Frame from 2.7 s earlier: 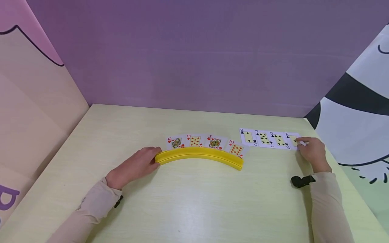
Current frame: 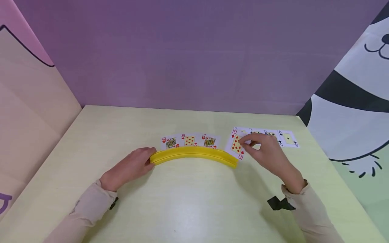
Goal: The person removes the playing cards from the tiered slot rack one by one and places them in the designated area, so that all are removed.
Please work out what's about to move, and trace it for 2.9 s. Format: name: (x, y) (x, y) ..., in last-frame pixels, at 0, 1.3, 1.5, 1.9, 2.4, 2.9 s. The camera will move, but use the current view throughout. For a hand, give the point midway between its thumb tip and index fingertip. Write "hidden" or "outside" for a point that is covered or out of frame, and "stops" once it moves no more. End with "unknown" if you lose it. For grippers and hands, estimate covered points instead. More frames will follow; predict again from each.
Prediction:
ten of diamonds playing card: (238, 144) (246, 151) (246, 152) (247, 153) stops
right hand: (247, 145) (253, 146) (252, 148) (252, 150) (252, 151) (247, 143)

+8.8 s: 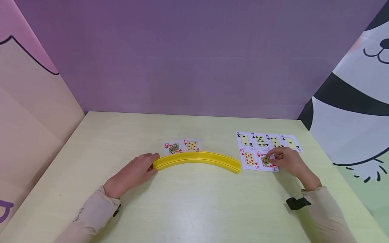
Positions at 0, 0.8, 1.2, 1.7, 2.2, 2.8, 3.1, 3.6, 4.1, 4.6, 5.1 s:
right hand: (272, 157) (271, 157) (271, 156) (268, 151) (257, 148) (232, 143) (217, 139) (203, 138) (201, 142) (199, 144) (199, 145)

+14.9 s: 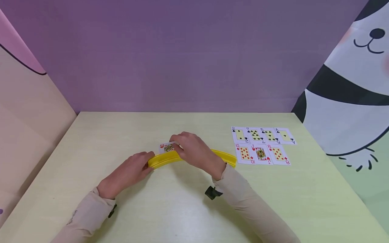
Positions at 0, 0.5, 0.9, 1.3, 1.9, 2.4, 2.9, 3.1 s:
queen of hearts playing card: (169, 148) (169, 148) (172, 145) (179, 143) (201, 141) (220, 139) (241, 138) (252, 137)
right hand: (180, 145) (180, 146) (183, 144) (191, 141) (208, 134) (229, 137) (249, 135) (259, 133)

